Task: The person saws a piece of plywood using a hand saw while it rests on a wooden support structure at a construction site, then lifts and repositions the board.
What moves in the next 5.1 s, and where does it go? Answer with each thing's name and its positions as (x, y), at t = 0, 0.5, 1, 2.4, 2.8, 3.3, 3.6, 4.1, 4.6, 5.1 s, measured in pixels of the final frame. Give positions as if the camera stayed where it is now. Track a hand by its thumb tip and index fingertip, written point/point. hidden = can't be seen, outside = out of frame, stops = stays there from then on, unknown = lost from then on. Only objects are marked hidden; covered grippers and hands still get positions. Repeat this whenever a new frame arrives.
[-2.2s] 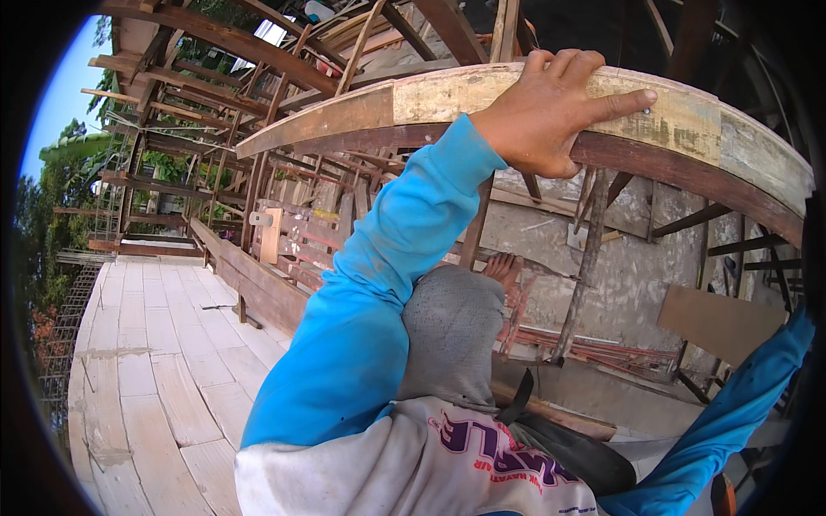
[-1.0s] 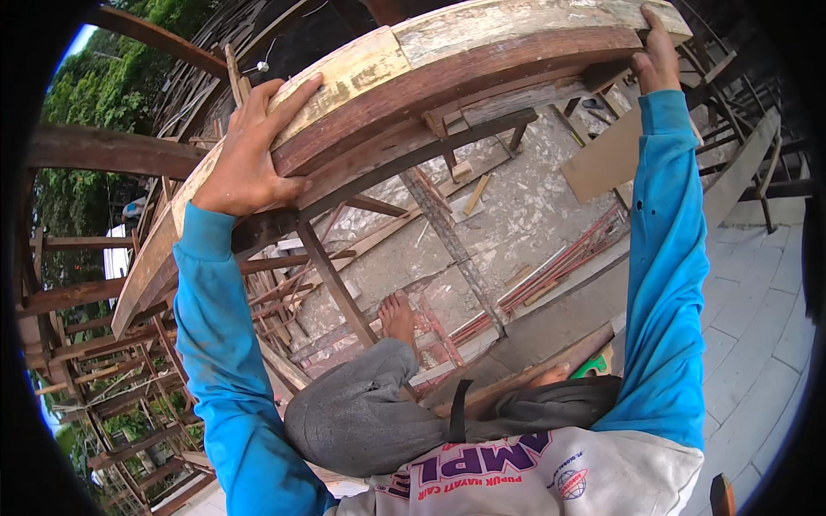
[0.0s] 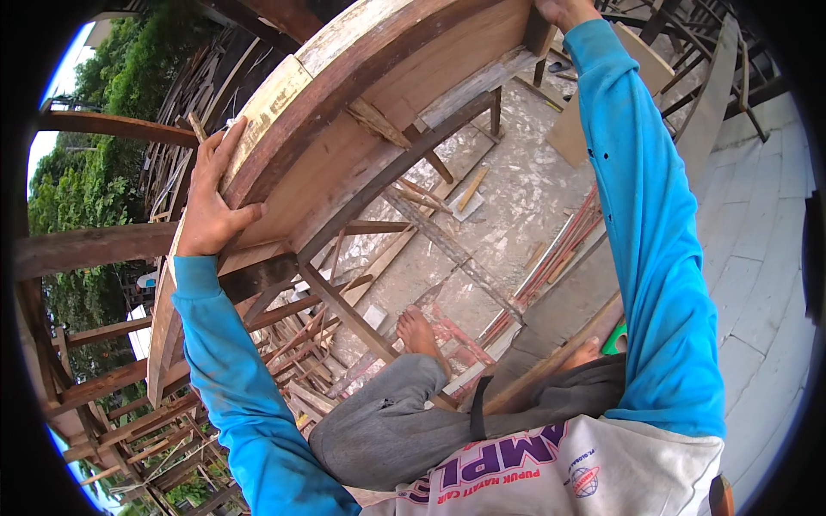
hand saw with green handle: (617, 335) (617, 335) (617, 335) (617, 335) (652, 298) (647, 300) (656, 307) (676, 320) (611, 296) (562, 304)
left hand: (257, 217)/(245, 122) (262, 212)/(247, 125) (254, 212)/(247, 125) (269, 202)/(237, 130) (265, 196)/(236, 128) (252, 207)/(236, 129) (248, 190)/(231, 124) (325, 138)/(295, 55) (327, 132)/(302, 45) (324, 132)/(299, 48)
right hand: outside outside outside (604, 282)/(604, 267) (613, 349)/(631, 334) (610, 357)/(619, 337) (625, 343)/(635, 337) (653, 368)/(655, 366) (633, 346)/(634, 330) (573, 313)/(577, 300)

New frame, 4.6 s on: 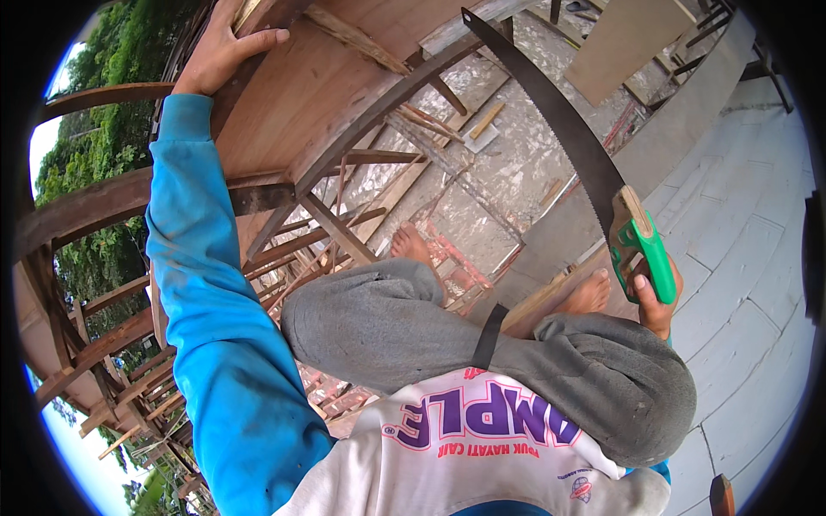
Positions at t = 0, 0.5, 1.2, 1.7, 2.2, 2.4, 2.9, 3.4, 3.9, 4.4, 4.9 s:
hand saw with green handle: (605, 188) (531, 154) (530, 158) (499, 128) (495, 123) (515, 125) (510, 133) (527, 131) (519, 151) (481, 107) (475, 98)
right hand: (643, 276)/(644, 259) (572, 226)/(577, 213) (575, 231)/(583, 181) (559, 197)/(556, 147) (557, 187)/(554, 135) (574, 182)/(569, 124) (579, 200)/(577, 142) (575, 193)/(573, 140) (572, 219)/(568, 171) (527, 172)/(520, 126) (522, 158)/(514, 113)

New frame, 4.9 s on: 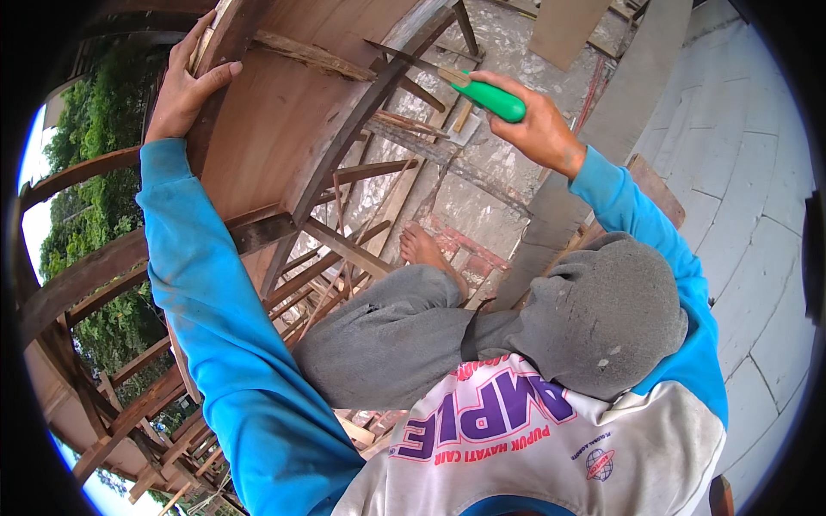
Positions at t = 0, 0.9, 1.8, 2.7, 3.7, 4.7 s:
hand saw with green handle: (441, 74) (426, 66) (431, 63) (418, 48) (417, 53) (415, 57)
left hand: (236, 62)/(214, 11) (236, 65)/(214, 9) (242, 69)/(219, 12) (252, 64)/(232, 7) stops
right hand: (505, 125)/(486, 82) (485, 112)/(464, 70) (480, 106)/(459, 64) (458, 87)/(436, 52) (460, 97)/(441, 61) (455, 98)/(435, 61)

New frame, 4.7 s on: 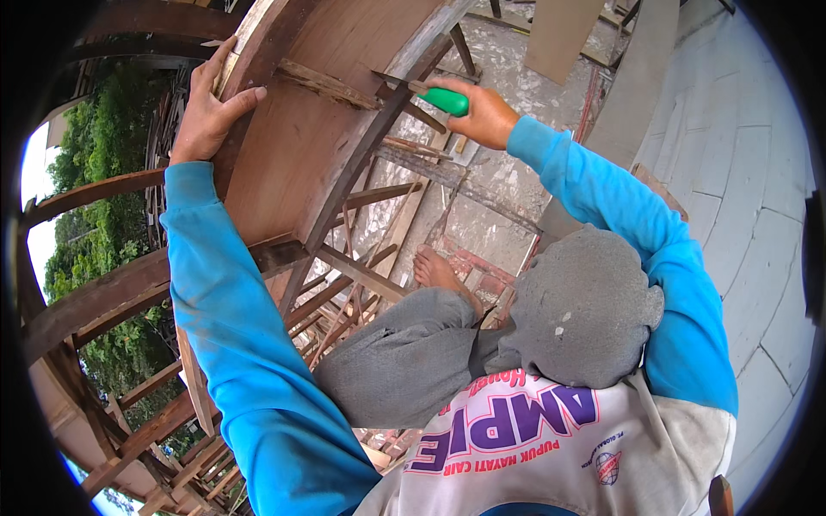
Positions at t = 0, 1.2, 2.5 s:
hand saw with green handle: (417, 88) (466, 132) (609, 170)
left hand: (260, 101)/(235, 44) (236, 119)/(212, 57) (241, 115)/(212, 58)
right hand: (458, 127)/(436, 91) (520, 165)/(493, 122) (647, 236)/(655, 194)

